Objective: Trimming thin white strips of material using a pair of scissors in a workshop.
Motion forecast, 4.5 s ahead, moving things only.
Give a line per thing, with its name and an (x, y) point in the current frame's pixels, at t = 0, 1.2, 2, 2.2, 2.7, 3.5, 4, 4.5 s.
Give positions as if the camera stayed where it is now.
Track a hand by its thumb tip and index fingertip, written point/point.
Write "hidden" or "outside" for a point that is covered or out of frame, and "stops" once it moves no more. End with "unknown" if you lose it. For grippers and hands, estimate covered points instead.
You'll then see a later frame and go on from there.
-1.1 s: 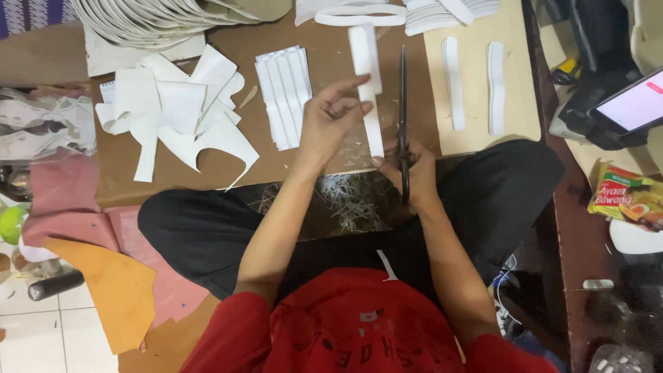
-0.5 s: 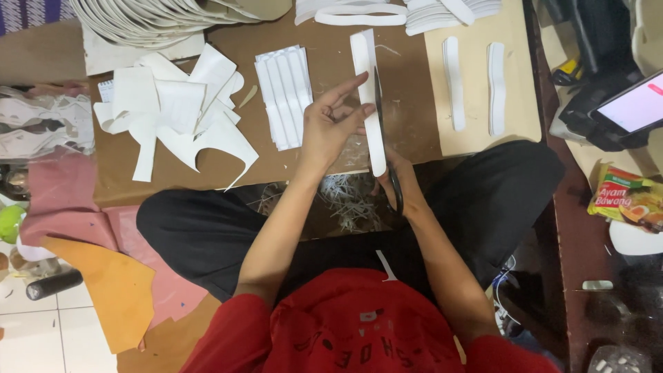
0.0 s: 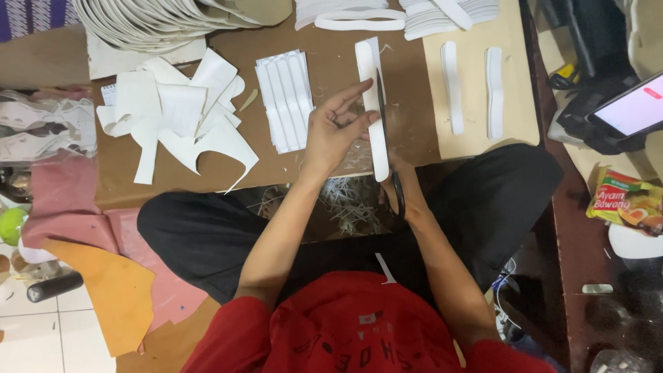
thin white strip: (373, 111) (374, 131) (370, 140) (376, 144) (361, 145) (362, 145) (355, 143) (341, 137)
left hand: (379, 117)/(370, 88) (375, 114)/(363, 81) (370, 95)/(368, 98) (378, 109)/(375, 114) (373, 110)/(375, 119) (384, 110)/(387, 116) (380, 109)/(379, 117) (370, 114)/(373, 125)
right hand: (386, 166)/(368, 156) (380, 162)/(368, 170) (380, 167)/(362, 164) (384, 158)/(363, 153) (393, 164)/(365, 168) (389, 167)/(369, 161) (393, 180)/(368, 178) (390, 176)/(375, 178)

